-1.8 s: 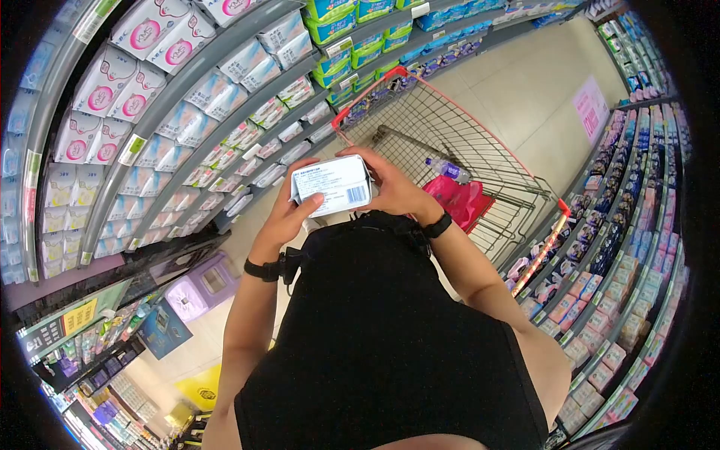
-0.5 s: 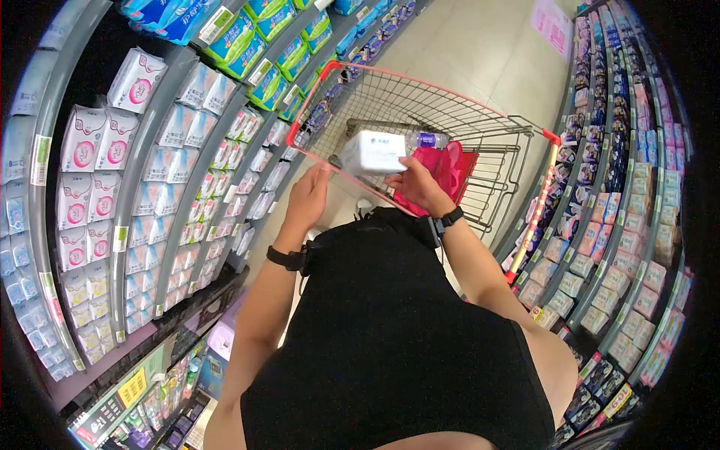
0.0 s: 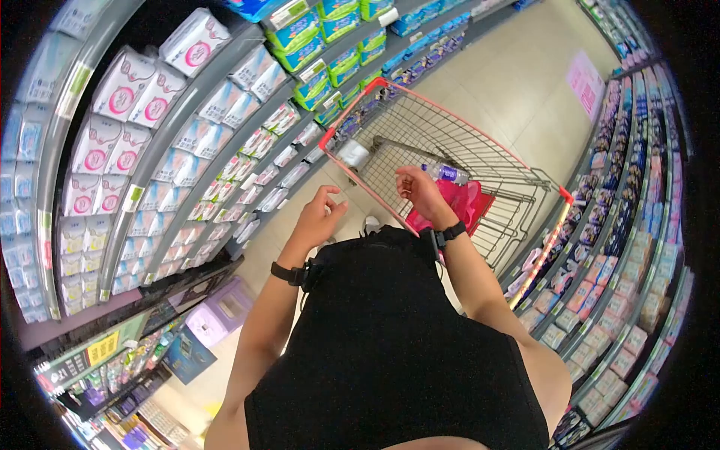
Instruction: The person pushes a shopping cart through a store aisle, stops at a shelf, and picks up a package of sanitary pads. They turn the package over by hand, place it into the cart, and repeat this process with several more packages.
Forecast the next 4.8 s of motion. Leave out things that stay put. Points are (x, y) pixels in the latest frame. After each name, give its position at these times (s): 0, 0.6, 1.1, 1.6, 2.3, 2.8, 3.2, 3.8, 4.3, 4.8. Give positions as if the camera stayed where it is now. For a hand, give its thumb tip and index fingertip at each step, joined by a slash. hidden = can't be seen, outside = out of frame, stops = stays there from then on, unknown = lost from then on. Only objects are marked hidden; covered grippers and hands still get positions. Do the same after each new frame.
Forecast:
white and pink sanitary pad pack: (195, 42) (195, 42) (199, 39) (255, 45) (219, 186) (227, 174) (249, 196) (267, 234) (323, 223) (369, 199)
left hand: (346, 205)/(337, 192) (285, 202)/(284, 193) (224, 207)/(226, 200) (199, 209)/(202, 203) (204, 217)/(168, 168) (229, 218)/(186, 174) (235, 236)/(205, 180) (284, 270)/(237, 207) (341, 254)/(301, 201) (377, 220)/(352, 164)
right hand: (409, 168)/(398, 173) (311, 106)/(311, 104) (170, 72)/(161, 39) (223, 63)/(242, 38) (209, 162)/(212, 158) (211, 216)/(222, 135) (247, 232)/(252, 157) (280, 272)/(270, 191) (346, 243)/(334, 189) (401, 225)/(410, 176)

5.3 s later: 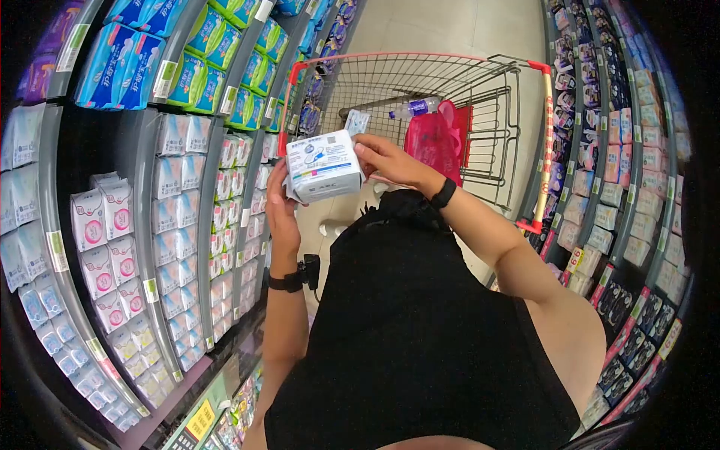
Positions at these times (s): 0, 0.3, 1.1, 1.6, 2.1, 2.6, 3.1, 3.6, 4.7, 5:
white and pink sanitary pad pack: (324, 165) (321, 170) (319, 145) (335, 160) (343, 135) (358, 124) stops
white and pink sanitary pad pack: (88, 219) (88, 219) (88, 219) (88, 219) (88, 219) (88, 219) (88, 219) (93, 223) (247, 249) (209, 256)
left hand: (269, 189)/(284, 163) (273, 195)/(286, 168) (293, 171)/(296, 156) (312, 180)/(308, 159) (301, 177)/(283, 159) (276, 205)/(260, 193) (229, 254)/(219, 248) (209, 283)/(200, 279) (233, 274)/(205, 246) (221, 273)/(181, 240)
right hand: (354, 147)/(346, 152) (351, 145)/(357, 180) (354, 157)/(346, 110) (356, 157)/(355, 136) (375, 124)/(354, 142) (329, 137)/(329, 143) (144, 215)/(128, 196) (99, 250)/(65, 228) (232, 229)/(239, 223) (203, 257)/(203, 247)

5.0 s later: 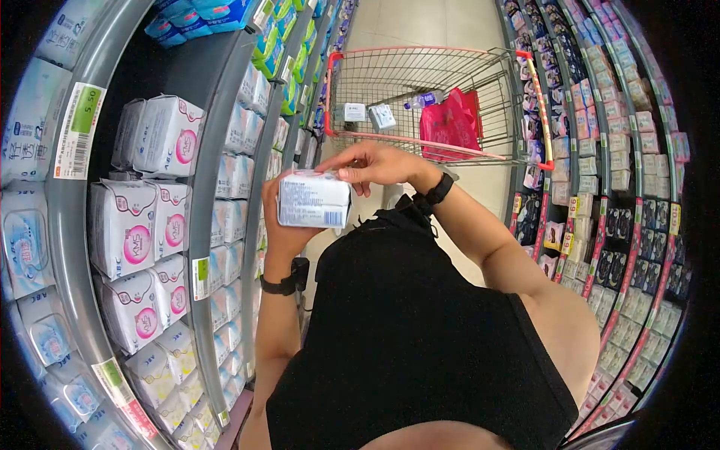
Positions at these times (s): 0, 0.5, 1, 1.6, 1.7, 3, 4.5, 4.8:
white and pink sanitary pad pack: (314, 200) (313, 190) (346, 177) (410, 118) (418, 112) (426, 110) (424, 129) (403, 139)
left hand: (334, 218)/(287, 173) (347, 206)/(290, 174) (386, 183)/(324, 152) (445, 120)/(403, 87) (449, 109)/(411, 77) (449, 99)/(437, 92) (441, 140)/(430, 135) (433, 157)/(426, 153)
right hand: (339, 177)/(321, 177) (436, 361)/(426, 369) (570, 209)/(586, 208) (464, 118)/(457, 76) (468, 114)/(463, 76) (463, 82)/(449, 78) (436, 115)/(438, 122) (425, 121)/(422, 126)

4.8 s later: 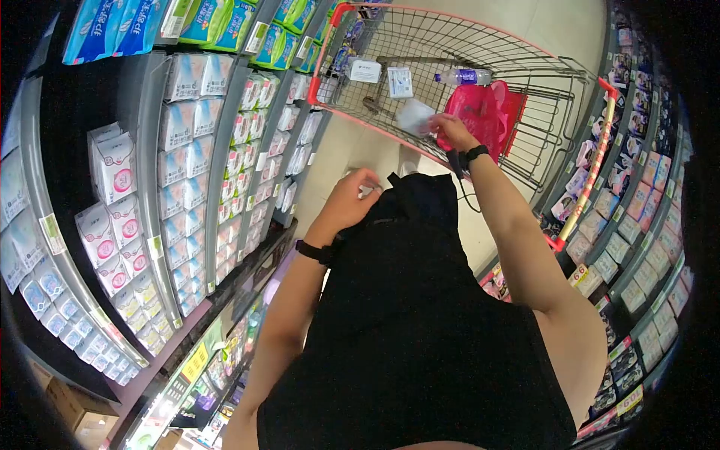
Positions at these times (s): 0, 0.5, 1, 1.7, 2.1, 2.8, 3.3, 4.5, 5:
white and pink sanitary pad pack: (415, 117) (371, 102) stops
white and pink sanitary pad pack: (115, 166) (115, 166) (115, 166) (112, 165) (108, 154) (315, 226) (309, 213) (466, 160) (346, 192)
left hand: (380, 191)/(376, 181) (364, 205)/(362, 193) (298, 232)/(296, 224) (251, 262)/(252, 258) (254, 264)/(256, 262) (295, 278)/(275, 238) (294, 219)/(280, 199) (439, 193)/(433, 149) (324, 225)/(301, 190)
right hand: (434, 114)/(431, 116) (456, 127)/(458, 135) (205, 207)/(198, 192) (121, 201)/(91, 182) (109, 189)/(86, 167) (298, 229)/(317, 222) (326, 247)/(323, 190) (491, 199)/(515, 150) (368, 178)/(372, 201)

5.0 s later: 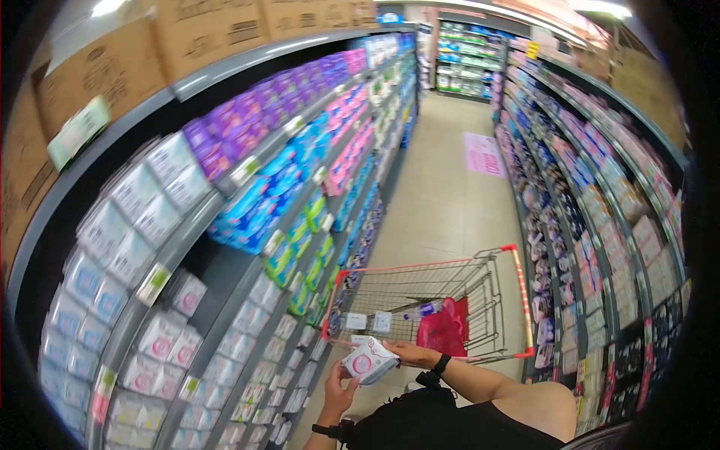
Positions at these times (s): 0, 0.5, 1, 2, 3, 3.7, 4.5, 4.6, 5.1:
white and pink sanitary pad pack: (369, 360) (293, 400) (275, 405) (346, 355) (394, 329) (364, 302) stops
left hand: (358, 377)/(341, 358) (296, 414)/(266, 394) (263, 412)/(254, 401) (346, 351)/(324, 335) (363, 337)/(359, 338) (322, 373)/(321, 371) (269, 442)/(266, 439) (268, 449)/(268, 446) (266, 432)/(263, 427)
right hand: (383, 344)/(386, 363) (304, 392)/(328, 407) (272, 394)/(262, 384) (359, 346)/(347, 337) (399, 313)/(393, 321) (357, 307)/(357, 311) (198, 303)/(174, 282) (195, 309)/(176, 281) (198, 302)/(183, 270)

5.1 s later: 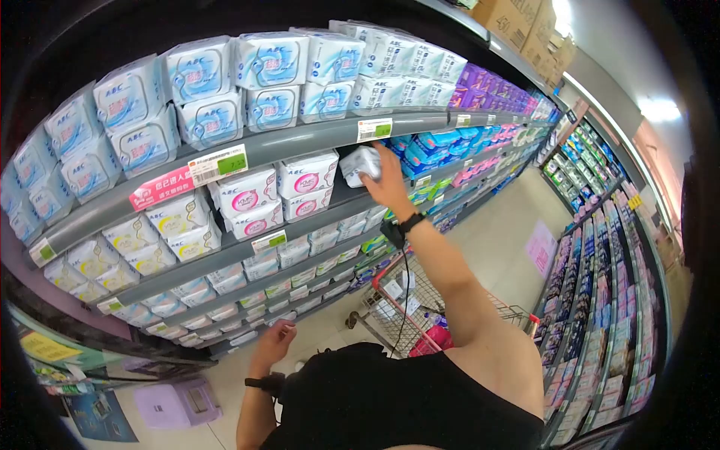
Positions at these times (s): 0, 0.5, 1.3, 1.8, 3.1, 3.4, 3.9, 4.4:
white and pink sanitary pad pack: (360, 165) (339, 338) (361, 333) (423, 372) (370, 412) (374, 404) (368, 363) (410, 300)
left hand: (294, 331)/(292, 326) (348, 349)/(338, 303) (340, 333)/(331, 318) (404, 385)/(391, 368) (345, 424)/(332, 399) (347, 415)/(346, 397) (342, 378)/(337, 363) (395, 318)/(384, 295)
right hand: (363, 176)/(379, 142) (332, 316)/(329, 327) (382, 343)/(376, 315) (445, 365)/(439, 348) (395, 425)/(388, 398) (398, 419)/(393, 389) (392, 375)/(383, 346) (435, 311)/(422, 282)

